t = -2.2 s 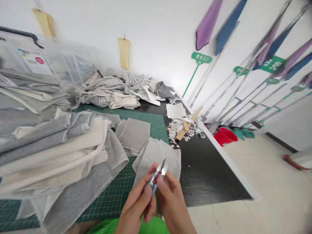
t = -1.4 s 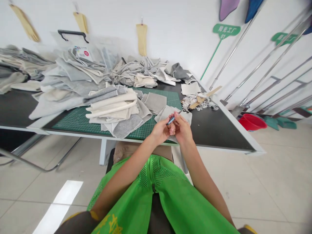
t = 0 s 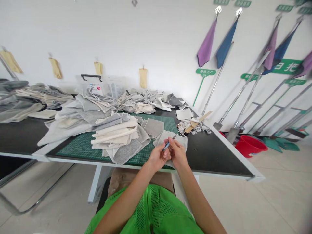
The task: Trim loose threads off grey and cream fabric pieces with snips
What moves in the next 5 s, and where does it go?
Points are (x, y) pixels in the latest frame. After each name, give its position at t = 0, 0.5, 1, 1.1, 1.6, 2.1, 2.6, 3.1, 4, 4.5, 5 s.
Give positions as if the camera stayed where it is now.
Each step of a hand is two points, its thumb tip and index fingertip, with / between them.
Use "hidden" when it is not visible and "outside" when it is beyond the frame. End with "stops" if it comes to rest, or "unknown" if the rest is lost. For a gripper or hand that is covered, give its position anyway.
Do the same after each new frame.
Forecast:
left hand: (166, 143)/(168, 147) (167, 143)/(169, 146) (166, 143)/(169, 146) (166, 143)/(170, 145) (167, 143)/(169, 147) (166, 143)/(169, 148) (166, 142)/(170, 148) (156, 173)/(159, 169) (114, 192)/(116, 194) (113, 184)/(113, 189) (164, 113)/(162, 115)

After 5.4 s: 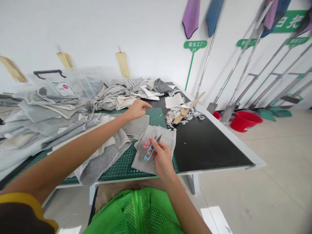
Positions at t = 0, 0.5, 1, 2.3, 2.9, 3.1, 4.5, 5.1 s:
blue thread snips: (152, 149) (152, 146) (149, 138) (146, 148) stops
left hand: (146, 108)/(152, 107) (142, 150)/(146, 142) (146, 149)/(144, 142) (145, 155)/(147, 150) (144, 155)/(148, 150) (144, 156)/(148, 152) stops
right hand: (154, 138)/(149, 139) (157, 138)/(152, 137) (149, 138)/(146, 136) (144, 144)/(144, 143) (145, 144)/(144, 141) stops

